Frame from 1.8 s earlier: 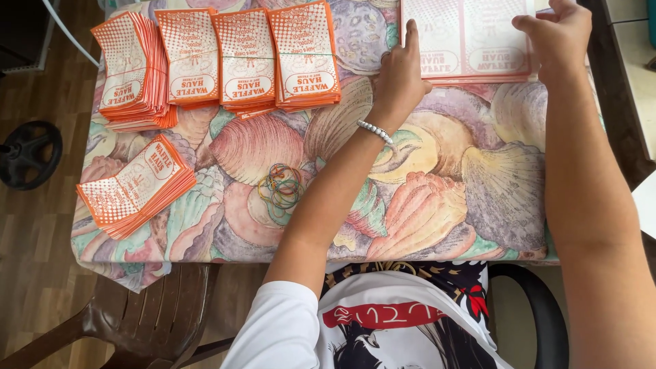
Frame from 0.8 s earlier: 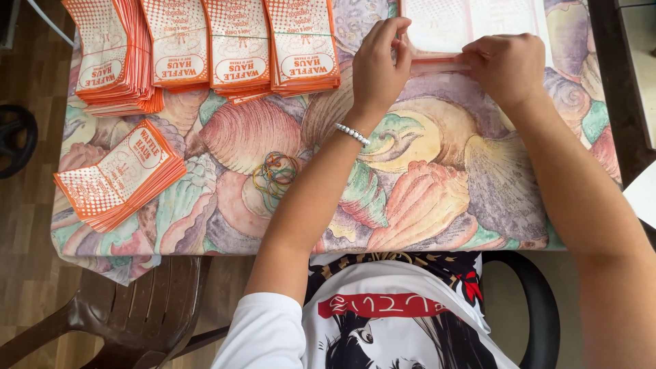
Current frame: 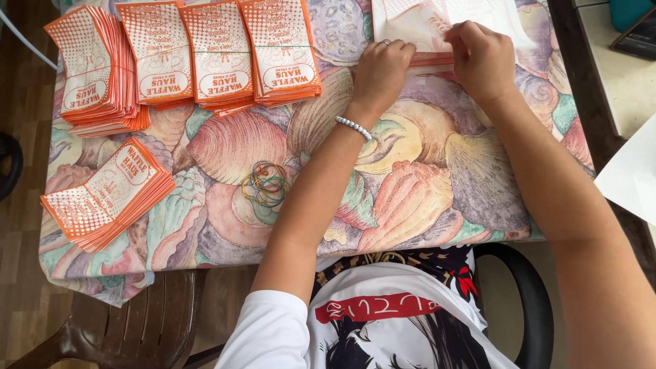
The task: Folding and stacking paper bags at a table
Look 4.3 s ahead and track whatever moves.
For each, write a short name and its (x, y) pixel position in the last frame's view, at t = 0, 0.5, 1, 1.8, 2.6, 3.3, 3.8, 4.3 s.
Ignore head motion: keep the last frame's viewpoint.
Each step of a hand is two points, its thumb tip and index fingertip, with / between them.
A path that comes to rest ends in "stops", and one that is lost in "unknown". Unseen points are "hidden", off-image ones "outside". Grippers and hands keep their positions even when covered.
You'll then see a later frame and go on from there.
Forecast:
bunch of white printed paper bag sheets: (443, 25) (443, 31) (438, 27) (437, 16) (389, 152) (396, 130) (397, 140) (397, 138)
left hand: (401, 55)/(406, 66) (407, 51)/(397, 35) (406, 53)/(408, 58) (422, 63)/(407, 49) (357, 131)/(354, 130) (323, 140)/(316, 121) (316, 147)/(316, 147) (317, 151)/(320, 147)
right hand: (458, 35)/(449, 40) (436, 43)/(444, 46) (443, 41)/(444, 40) (460, 20)/(464, 21) (403, 206)/(405, 174) (437, 131)/(463, 95) (445, 133)/(485, 85) (442, 133)/(475, 91)

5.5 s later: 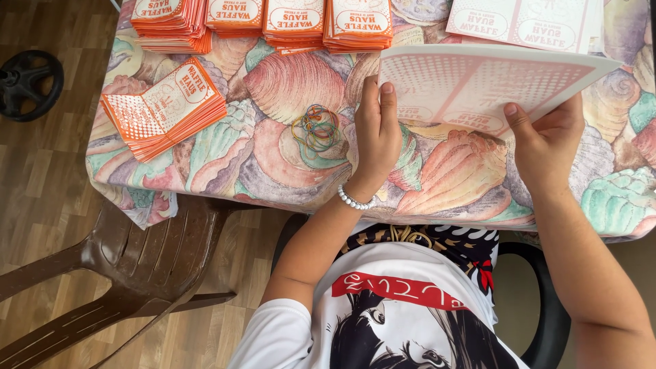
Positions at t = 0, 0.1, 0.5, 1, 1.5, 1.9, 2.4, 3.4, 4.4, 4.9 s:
bunch of white printed paper bag sheets: (477, 86) (477, 88) (477, 83) (476, 79) (468, 78) (463, 85) (432, 95) (449, 62) stops
left hand: (385, 86)/(393, 94) (385, 86)/(391, 96) (385, 87)/(390, 98) (384, 87)/(390, 97) (382, 89)/(386, 107) (381, 99)/(386, 118) (338, 103)/(341, 127) (372, 63)/(377, 50) (364, 78)/(368, 63) (365, 79)/(367, 64)
right hand: (511, 102)/(543, 76) (510, 102)/(536, 86) (505, 103)/(514, 118) (499, 106)/(503, 106) (511, 56)/(548, 15) (490, 33)/(490, 39) (490, 96)/outside (474, 75)/(494, 63) (473, 81)/(485, 79) (471, 83)/(480, 74)

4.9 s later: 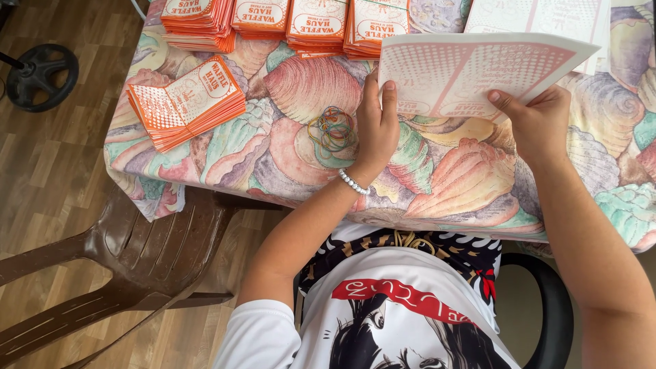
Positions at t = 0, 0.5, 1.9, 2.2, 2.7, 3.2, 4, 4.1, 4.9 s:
left hand: (388, 84)/(390, 71) (387, 84)/(390, 70) (382, 71)/(386, 69) (380, 70)/(385, 70) (386, 71)/(392, 74) (386, 74)/(395, 75) stops
right hand: (488, 94)/(497, 86) (486, 96)/(494, 87) (520, 78)/(521, 82) (519, 78)/(521, 84) (510, 81)/(519, 69) (505, 83)/(518, 74) (503, 84)/(510, 73) (502, 84)/(508, 72) (493, 20)/(489, 21)

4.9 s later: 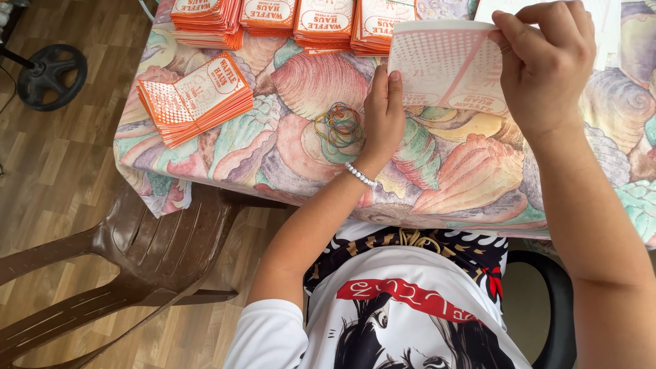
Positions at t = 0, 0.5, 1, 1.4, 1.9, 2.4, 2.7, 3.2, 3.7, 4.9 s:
bunch of white printed paper bag sheets: (475, 65) (477, 64) (477, 70) (478, 62) (478, 64) (476, 72) (479, 99) (463, 115) (453, 139) (452, 141)
left hand: (394, 75)/(400, 80) (393, 75)/(400, 81) (395, 76)/(402, 67) (396, 75)/(402, 70) (393, 76)/(402, 68) (396, 86)/(397, 91) (404, 102)/(400, 92) (408, 70)/(417, 60) (390, 91)/(397, 94) (390, 92)/(398, 94)
right hand: (503, 15)/(499, 16) (510, 73)/outside (512, 76)/(534, 52) (517, 73)/(534, 55) (513, 33)/outside (516, 19)/(515, 26) (517, 36)/(511, 37) (484, 59)/(484, 59) (459, 87)/(457, 85) (476, 93)/(468, 97)

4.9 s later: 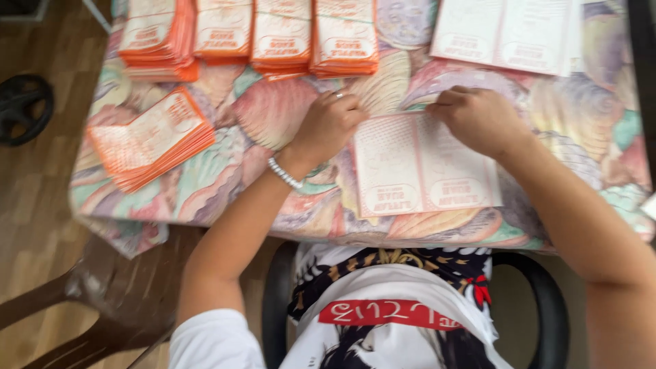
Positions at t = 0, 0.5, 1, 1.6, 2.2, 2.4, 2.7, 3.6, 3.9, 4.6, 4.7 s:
left hand: (357, 117)/(365, 118) (351, 118)/(367, 114) (358, 120)/(367, 121) (364, 117)/(364, 124) (366, 116)/(367, 123) (364, 121)/(367, 122) (365, 117)/(367, 122) (367, 116)/(364, 120) (358, 118)/(354, 125) (386, 133)/(396, 116) (387, 134)/(396, 115)
right hand: (444, 111)/(437, 115) (442, 110)/(438, 116) (438, 117)/(430, 118) (439, 118)/(422, 117) (435, 118)/(419, 114) (433, 123)/(412, 116) (435, 121)/(404, 114) (437, 117)/(400, 115) (437, 118)/(400, 116) (443, 113)/(425, 113) (443, 114)/(430, 114)

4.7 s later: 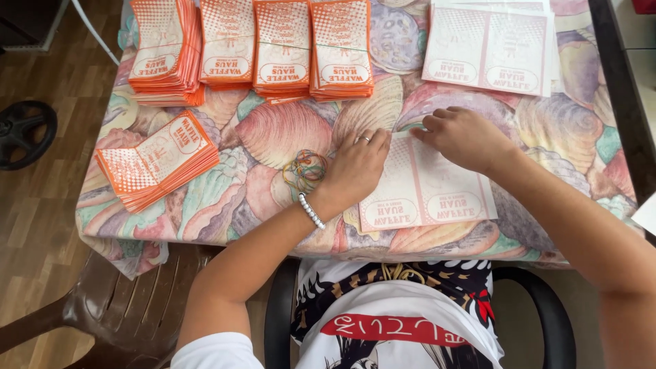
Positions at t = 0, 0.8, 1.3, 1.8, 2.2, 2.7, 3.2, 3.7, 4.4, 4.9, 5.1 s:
left hand: (381, 156)/(389, 138) (388, 156)/(404, 132) (382, 155)/(402, 134) (382, 153)/(402, 136) (384, 153)/(405, 136) (384, 156)/(406, 137) (384, 155)/(407, 138) (409, 152)/(424, 135) (407, 152)/(425, 131) (409, 134)/(415, 137) (409, 132)/(418, 123)
right hand: (434, 136)/(421, 136) (440, 133)/(441, 140) (445, 131)/(451, 142) (452, 131)/(461, 145) (453, 131)/(461, 144) (463, 130)/(466, 142) (464, 133)/(469, 143) (460, 136)/(455, 139) (486, 123)/(441, 119) (508, 118)/(473, 120) (510, 108)/(479, 107)

